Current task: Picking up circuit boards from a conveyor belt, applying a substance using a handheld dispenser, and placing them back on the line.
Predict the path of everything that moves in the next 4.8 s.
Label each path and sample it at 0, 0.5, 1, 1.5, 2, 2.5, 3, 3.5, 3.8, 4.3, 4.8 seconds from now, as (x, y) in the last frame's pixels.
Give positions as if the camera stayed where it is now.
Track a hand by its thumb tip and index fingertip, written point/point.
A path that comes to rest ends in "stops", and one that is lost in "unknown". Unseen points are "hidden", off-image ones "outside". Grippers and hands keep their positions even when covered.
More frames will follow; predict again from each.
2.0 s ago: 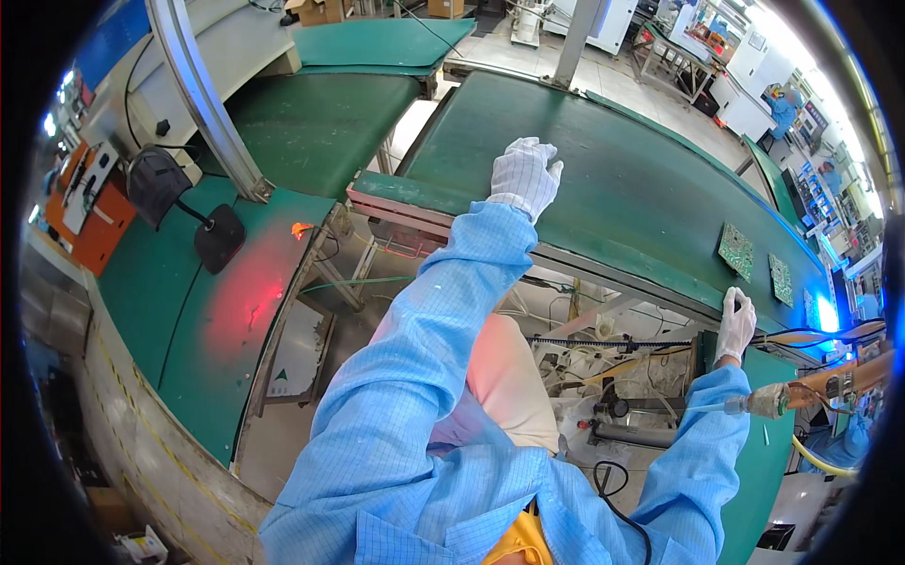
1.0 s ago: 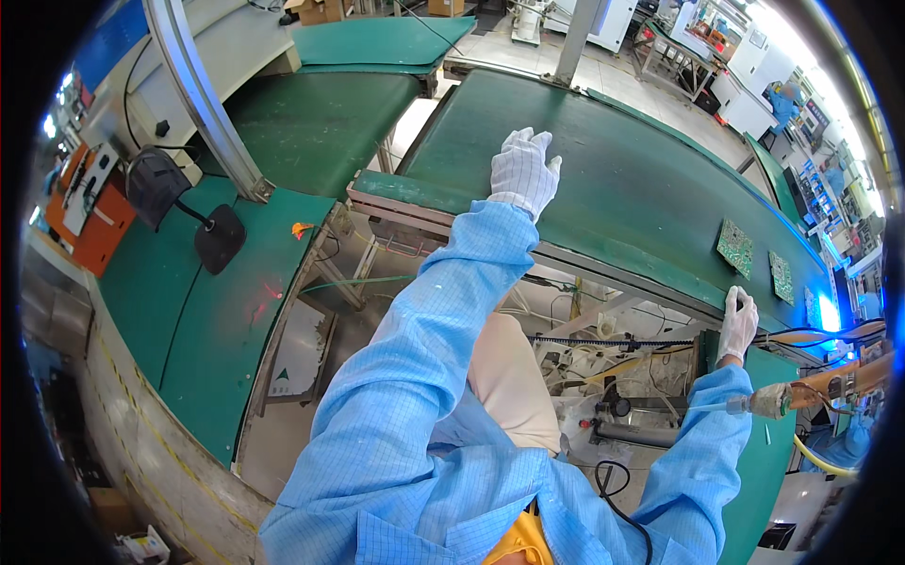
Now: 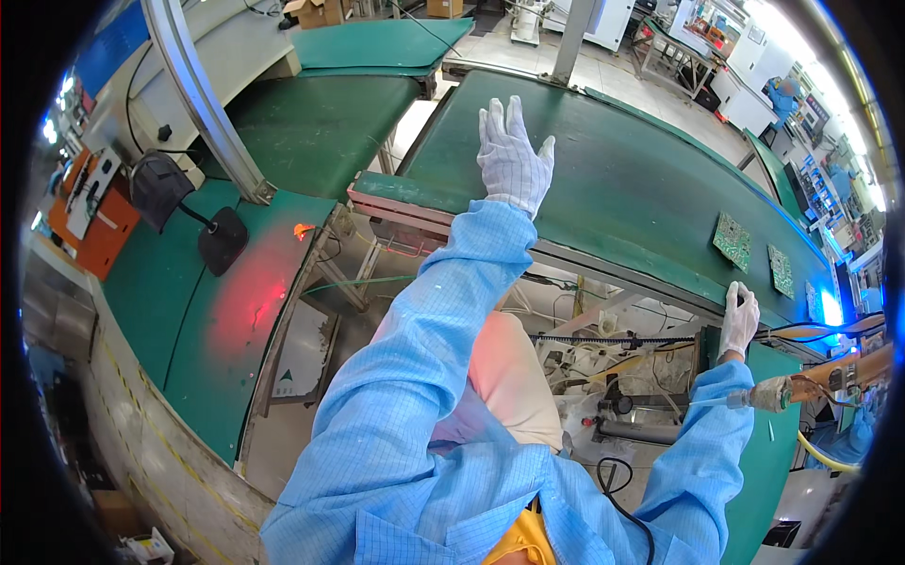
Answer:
green and cream circuit board: (731, 242) (731, 242) (731, 242) (744, 243) (704, 229) (596, 197) (364, 265) (243, 271) (241, 264) (227, 256) (385, 267)
left hand: (550, 140)/(513, 101) (557, 165)/(542, 144) (545, 158)/(536, 145) (579, 190)/(577, 157) (641, 231)/(664, 197) (574, 187)/(572, 174) (352, 270)/(357, 239) (222, 282)/(234, 268) (213, 275)/(224, 263) (199, 273)/(206, 259) (357, 255)/(378, 234)
right hand: (735, 286)/(739, 288) (734, 284)/(742, 283) (732, 272)/(750, 253) (732, 266)/(735, 256) (671, 243)/(676, 238) (697, 236)/(692, 235) (682, 247)/(681, 234) (687, 248)/(684, 238) (686, 248)/(683, 240) (694, 242)/(691, 227) (822, 370)/(807, 292)

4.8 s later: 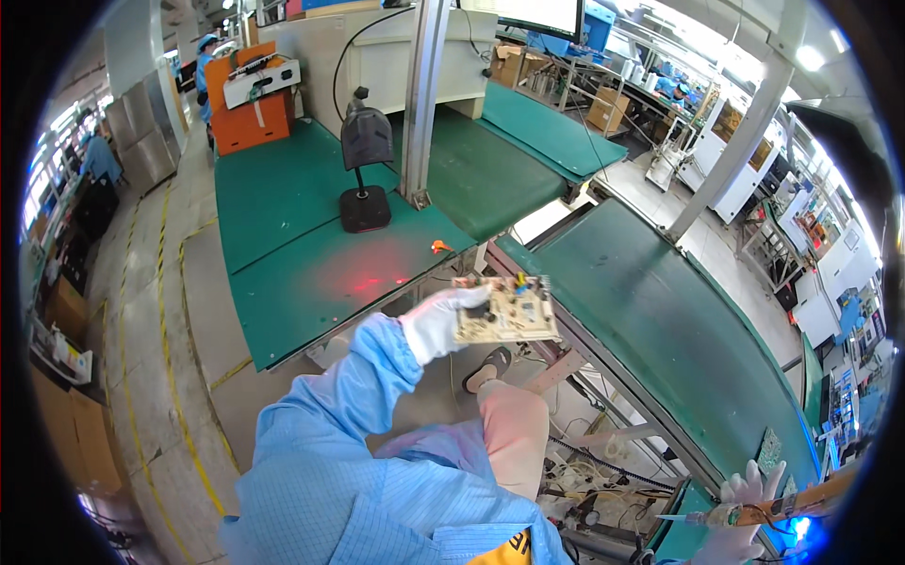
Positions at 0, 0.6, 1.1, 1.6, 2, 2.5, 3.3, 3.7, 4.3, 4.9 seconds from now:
green and cream circuit board: (505, 309) (606, 399) (631, 449) (626, 456) (623, 457) (621, 451) (621, 459) (617, 453) (615, 451) (613, 441)
orange glue dispenser with blue nozzle: (747, 514) (751, 453) (742, 430) (741, 436) (738, 438) (745, 441) (748, 437) (754, 440) (752, 442) (757, 449)
left hand: (488, 289)/(506, 285) (597, 398)/(619, 375) (623, 453)/(635, 429) (616, 464)/(629, 439) (610, 471)/(626, 436) (610, 460)/(622, 432) (606, 452)/(614, 441) (606, 444)/(614, 438) (592, 437)/(602, 433) (590, 423)/(603, 424)
right hand: (770, 521)/(781, 461) (770, 427)/(763, 389) (750, 421)/(749, 368) (749, 431)/(735, 385) (755, 446)/(733, 404) (769, 432)/(744, 399) (767, 430)/(752, 392) (769, 432)/(753, 395) (768, 436)/(752, 398) (766, 440)/(748, 403)

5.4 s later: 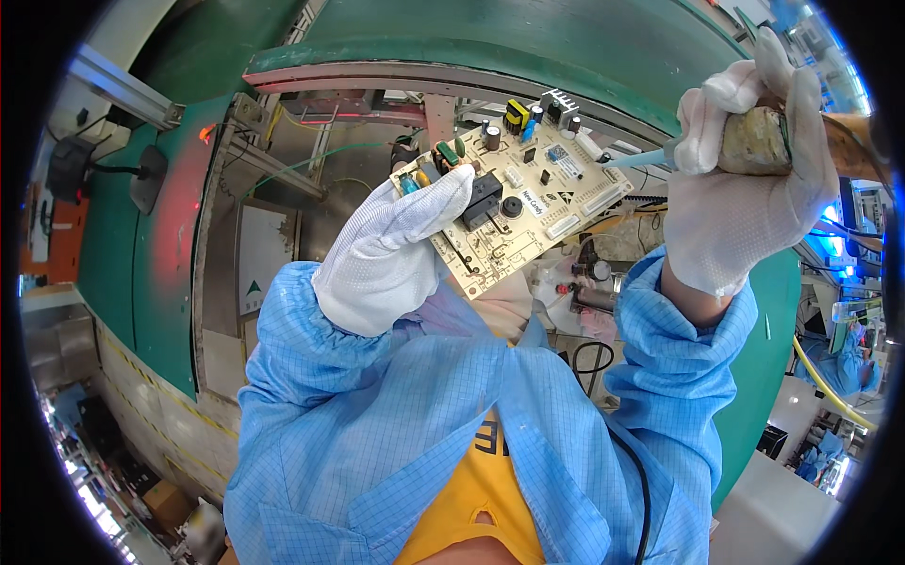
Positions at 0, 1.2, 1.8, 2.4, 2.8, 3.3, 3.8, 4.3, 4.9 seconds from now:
green and cream circuit board: (512, 195) (215, 17) (205, 44) (167, 69) stops
green and cream circuit board: hidden (754, 110) (754, 110) (642, 32) outside (241, 110) (137, 233) (126, 243) (125, 207)
orange glue dispenser with blue nozzle: (786, 143) (783, 259) (783, 259) (783, 259) (783, 259) (809, 316) (820, 220) (809, 184) (794, 169)
left hand: (444, 173)/(484, 160) (230, 21)/(217, 15) (209, 63)/(195, 42) (570, 48)/outside (547, 25)/(544, 1) (277, 103)/(303, 70) (158, 212)/(169, 187) (138, 223)/(145, 203) (133, 200)/(137, 184)
right hand: (835, 129)/(757, 36) (778, 113)/(738, 108) (766, 168)/(765, 137) (645, 75)/(648, 49) (781, 58)/(729, 23) (866, 330)/(871, 196) (859, 226)/(823, 117) (847, 172)/(816, 90) (838, 149)/(805, 71)

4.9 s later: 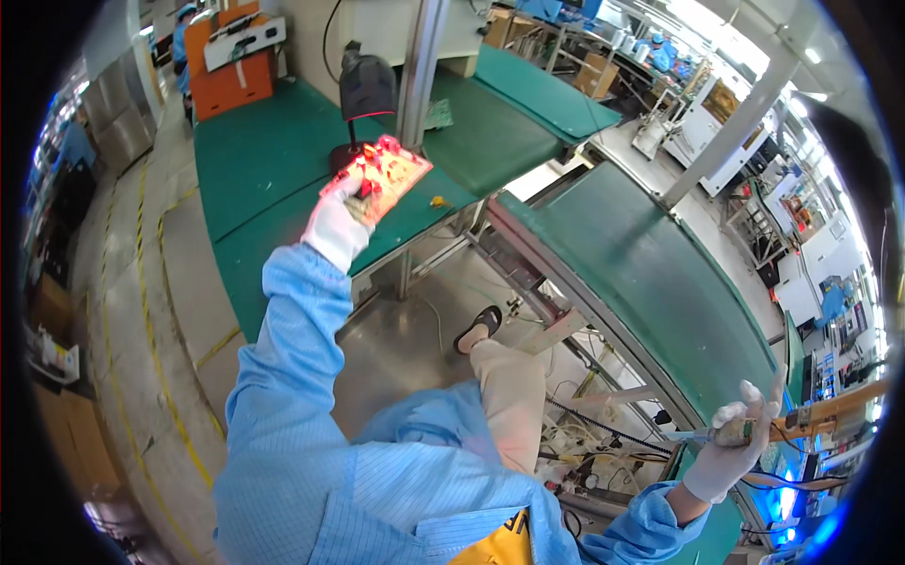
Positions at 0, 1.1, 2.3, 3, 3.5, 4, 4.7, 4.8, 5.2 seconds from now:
green and cream circuit board: (379, 179) (642, 384) (638, 406) (642, 406) (641, 406) (647, 398) (638, 391) stops
orange glue dispenser with blue nozzle: (756, 428) (744, 397) (752, 396) hidden hidden hidden (749, 402) stops
left hand: (359, 171)/(371, 165) (631, 384)/(640, 363) (627, 415)/(631, 391) (622, 402)/(624, 392) (619, 398)/(623, 392) (613, 397)/(625, 383) (608, 374)/(616, 374) (600, 367)/(612, 363) (598, 365)/(610, 365)
right hand: (776, 407)/(780, 373) (771, 374)/(751, 331) (772, 379)/(758, 328) unknown

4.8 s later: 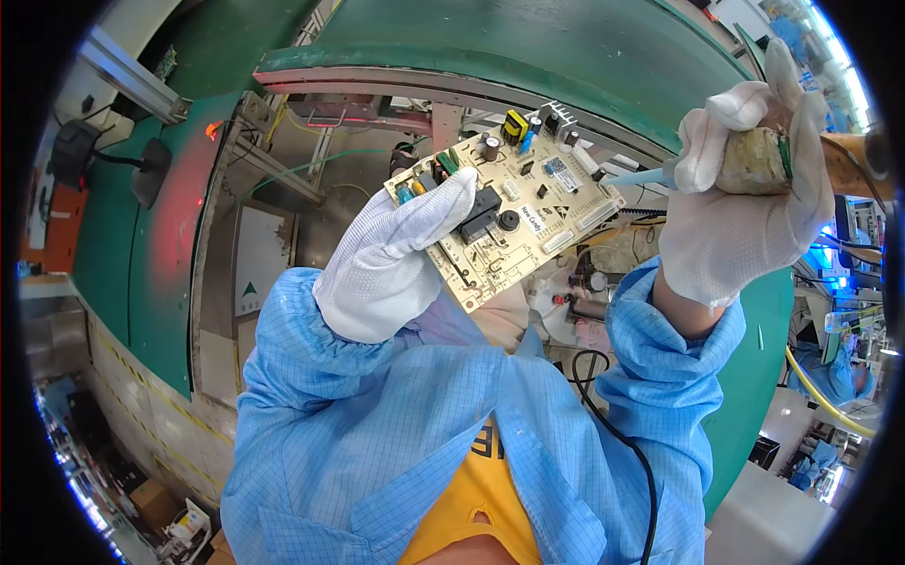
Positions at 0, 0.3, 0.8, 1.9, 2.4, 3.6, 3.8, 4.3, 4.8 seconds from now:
green and cream circuit board: (505, 206) (507, 208) (498, 200) (207, 49) (185, 62) stops
green and cream circuit board: (802, 186) (802, 186) (802, 186) (802, 186) (781, 166) (635, 17) (637, 24) (405, 21) (203, 170)
orange glue dispenser with blue nozzle: (785, 161) (782, 161) (791, 151) (830, 323) (830, 323) (830, 323) (830, 323) (830, 323) (818, 244)
left hand: (443, 185)/(482, 157) (445, 180)/(484, 160) (439, 175)/(479, 163) (219, 59)/(207, 40) (358, 16)/outside (606, 77)/(622, 30) (621, 69)/(626, 36) (407, 36)/(447, 19) (220, 166)/(242, 135)
right hand: (820, 161)/(745, 43) (821, 156)/(752, 52) (841, 169)/(767, 48) (751, 173)/(760, 170) (775, 189)/(777, 179) (718, 92)/(708, 84) (762, 148)/(746, 134) (854, 283)/(833, 165) (830, 167)/(793, 88)

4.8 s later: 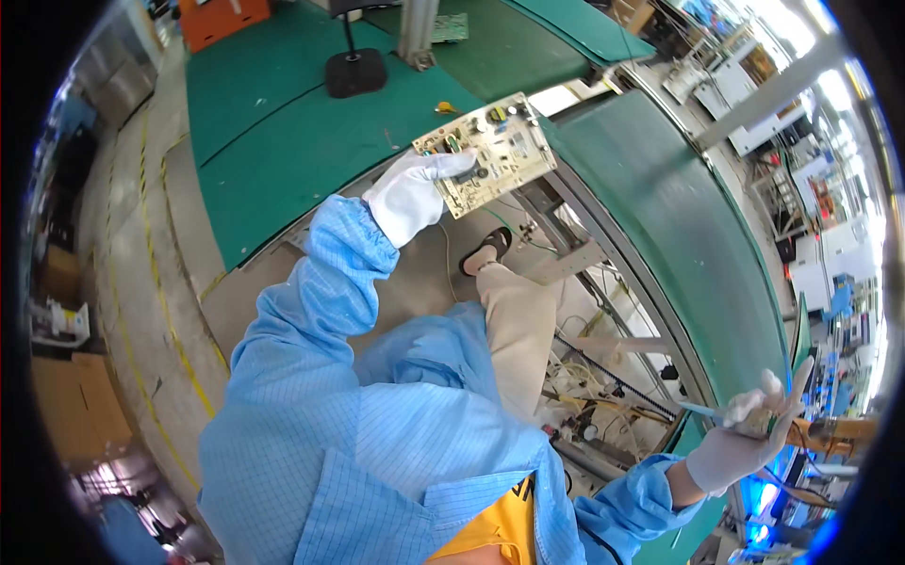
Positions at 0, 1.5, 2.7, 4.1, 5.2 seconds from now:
green and cream circuit board: (485, 154) (501, 139) (664, 364) (670, 377) (676, 370)
orange glue dispenser with blue nozzle: (774, 428) (791, 409) (791, 366) (781, 374) (777, 378)
left hand: (468, 153)/(489, 147) (483, 137)/(504, 121) (639, 361)/(645, 356) (643, 361)/(644, 362) (623, 385)/(642, 362)
right hand: (797, 408)/(802, 362) (803, 381)/(791, 337) (784, 350)/(808, 312) (804, 370)/(787, 319) (798, 375)/(787, 329)

